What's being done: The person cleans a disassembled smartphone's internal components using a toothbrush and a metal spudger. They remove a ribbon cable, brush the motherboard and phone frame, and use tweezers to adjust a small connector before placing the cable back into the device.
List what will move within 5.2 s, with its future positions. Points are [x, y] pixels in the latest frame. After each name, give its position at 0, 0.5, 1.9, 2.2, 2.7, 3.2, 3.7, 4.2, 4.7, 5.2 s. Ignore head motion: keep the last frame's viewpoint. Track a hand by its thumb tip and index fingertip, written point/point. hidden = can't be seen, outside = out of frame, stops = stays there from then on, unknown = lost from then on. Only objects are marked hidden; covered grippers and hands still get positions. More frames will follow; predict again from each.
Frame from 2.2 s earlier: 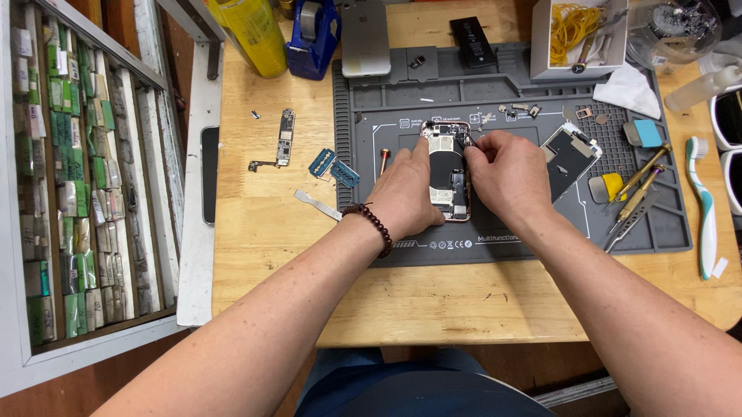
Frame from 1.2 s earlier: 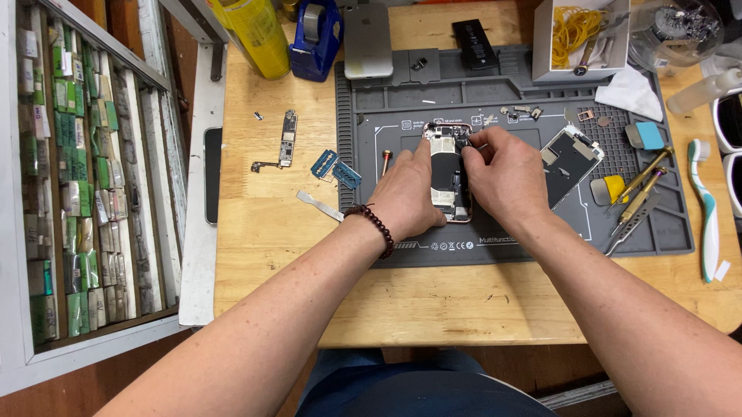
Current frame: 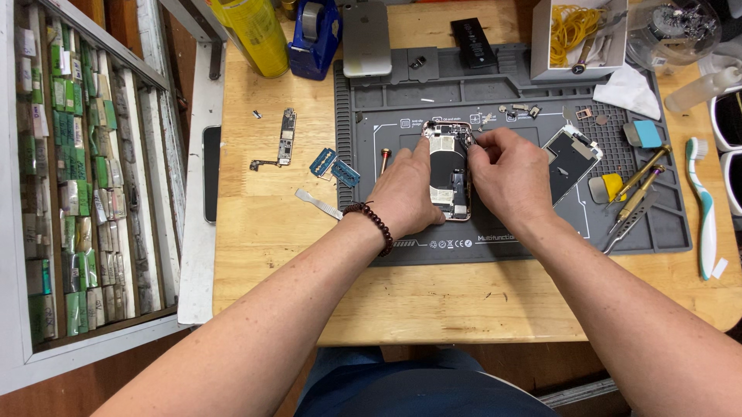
black curved tweezers: hidden hidden [468, 181] [468, 181] [490, 183] [481, 180] stops
left hand: [442, 224]/[419, 138] [442, 224]/[420, 142] [441, 227]/[451, 170] [441, 226]/[449, 169] [442, 226]/[435, 141] [442, 225]/[433, 144] [442, 225]/[426, 145] stops
right hand: [475, 147]/[479, 144] [490, 168]/[493, 160] [474, 194]/[472, 182] [473, 195]/[471, 181] [490, 186]/[494, 178] [482, 186]/[484, 176] stops

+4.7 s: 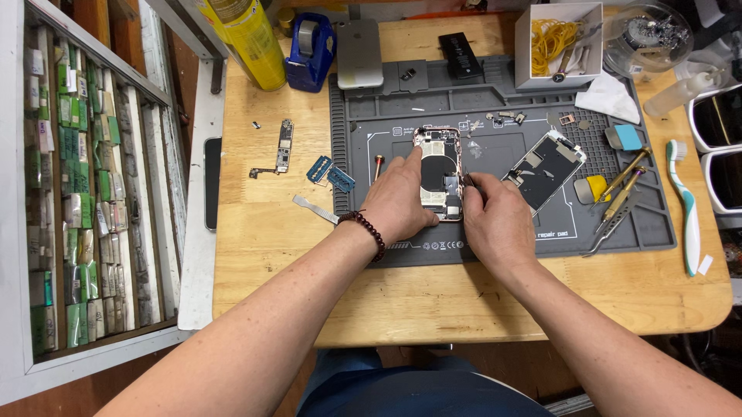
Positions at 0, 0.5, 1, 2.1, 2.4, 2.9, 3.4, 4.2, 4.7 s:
phone logic board: [283, 149] [283, 149] [283, 149] [283, 149] [283, 149] [283, 149] [283, 149] [286, 127] [287, 110]
black curved tweezers: [470, 182] [470, 182] [468, 182] [469, 185] [480, 188] [580, 198] [670, 207] stops
left hand: [437, 226]/[413, 148] [437, 226]/[415, 147] [437, 226]/[414, 149] [437, 226]/[414, 146] [436, 226]/[414, 147] [437, 226]/[417, 152] [442, 224]/[423, 141] [294, 138]/[273, 144] [282, 113]/[272, 112]
right hand: [470, 188]/[471, 178] [471, 188]/[473, 179] [470, 189]/[470, 181] [468, 191]/[469, 179] [481, 195]/[483, 184] [677, 191]/[688, 190] [693, 181]/[701, 179] [559, 166]/[559, 149] [362, 132]/[367, 114]

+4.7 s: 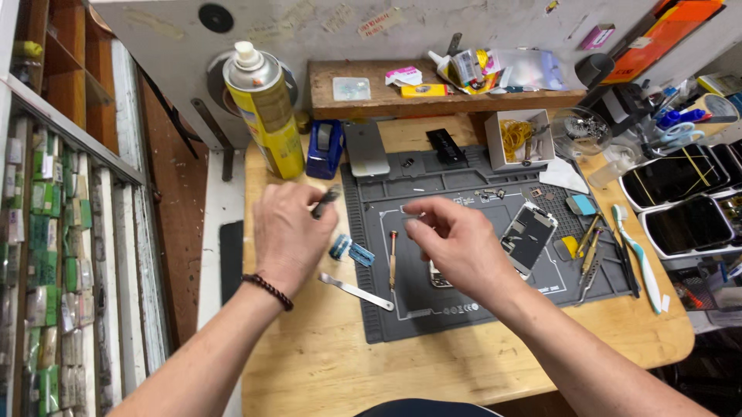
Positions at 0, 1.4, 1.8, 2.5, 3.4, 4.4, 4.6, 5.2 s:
phone logic board: [323, 204] [377, 172] [387, 179] [390, 184] [400, 179] [427, 199] [434, 198] [406, 202]
black curved tweezers: [627, 264] [627, 264] [627, 264] [627, 264] [627, 264] [615, 246] [633, 229] [568, 114]
left hand: [328, 209]/[318, 209] [366, 172]/[380, 155] [378, 175]/[392, 161] [402, 194]/[393, 178] [400, 198]/[395, 166] [429, 174]/[447, 182] [436, 171]/[447, 186] [405, 172]/[420, 184]
right hand: [409, 225]/[405, 209] [428, 186]/[422, 181] [438, 195]/[433, 189] [434, 176]/[420, 185] [449, 175]/[439, 187] [609, 256]/[621, 254] [621, 235]/[632, 239] [541, 142]/[522, 133]

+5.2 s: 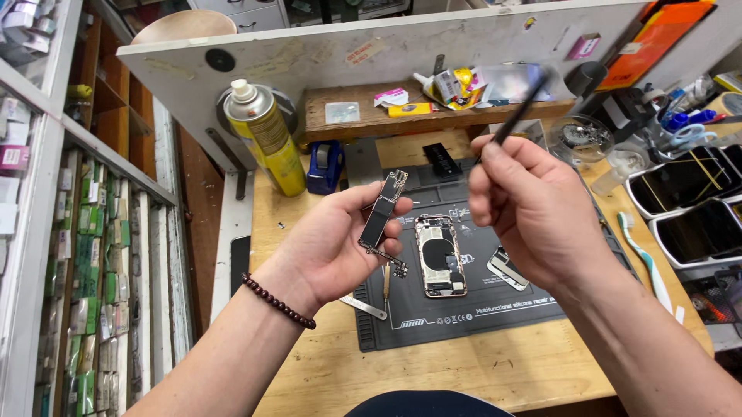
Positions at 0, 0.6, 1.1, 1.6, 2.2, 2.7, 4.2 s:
phone logic board: [383, 212] [366, 206] [364, 218] [358, 202] [357, 173] stops
black curved tweezers: [510, 122] [419, 163] [445, 133] [419, 154] [442, 155] [424, 161] [417, 168]
left hand: [375, 183]/[390, 194] [348, 175]/[374, 175] [365, 185]/[381, 198] [349, 166]/[367, 186] [335, 162]/[353, 155] [331, 169]/[350, 153] [335, 170]/[353, 157]
right hand: [494, 149]/[477, 141] [407, 158]/[419, 155] [438, 134]/[427, 142] [399, 177]/[400, 191] [417, 158]/[409, 165] [412, 172]/[405, 156] [403, 181]/[400, 171]

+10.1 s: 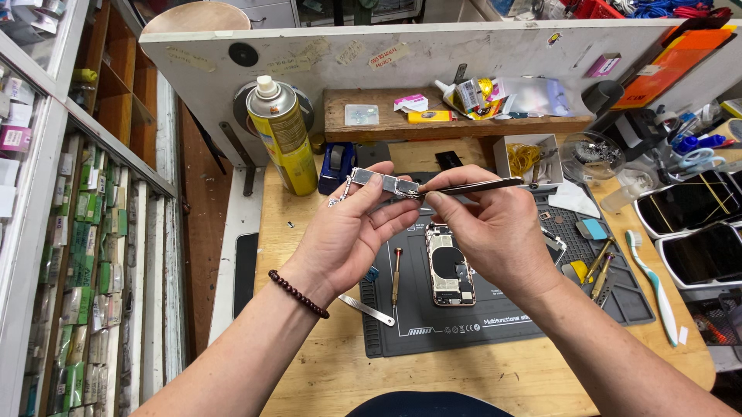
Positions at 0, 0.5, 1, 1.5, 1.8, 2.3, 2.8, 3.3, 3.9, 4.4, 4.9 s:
phone logic board: [386, 183] [386, 184] [386, 186] [386, 187] [383, 188] [383, 187] [370, 211] [405, 225] [453, 215] [475, 208] [401, 199]
black curved tweezers: [472, 188] [472, 188] [471, 189] [471, 191] [473, 191] [472, 192] [517, 217] [629, 311] [632, 293] stops
white and teal toothbrush: [655, 285] [655, 285] [655, 285] [655, 285] [655, 285] [655, 285] [655, 285] [655, 285] [700, 289] [713, 230] [476, 189]
left hand: [373, 176]/[391, 167] [373, 178]/[391, 169] [374, 179]/[393, 171] [373, 183]/[390, 171] [370, 182]/[387, 172] [368, 180]/[386, 172] [353, 201]/[370, 200] [389, 208]/[397, 209] [439, 200]/[443, 208] [457, 209]/[458, 193] [377, 198]/[392, 191]
right hand: [434, 198]/[430, 188] [434, 199]/[430, 188] [434, 201]/[431, 192] [435, 202]/[431, 192] [434, 203]/[430, 191] [436, 202]/[432, 194] [484, 223]/[484, 221] [601, 309]/[616, 325] [650, 281]/[657, 275] [650, 227]/[639, 221] [427, 179]/[418, 188]

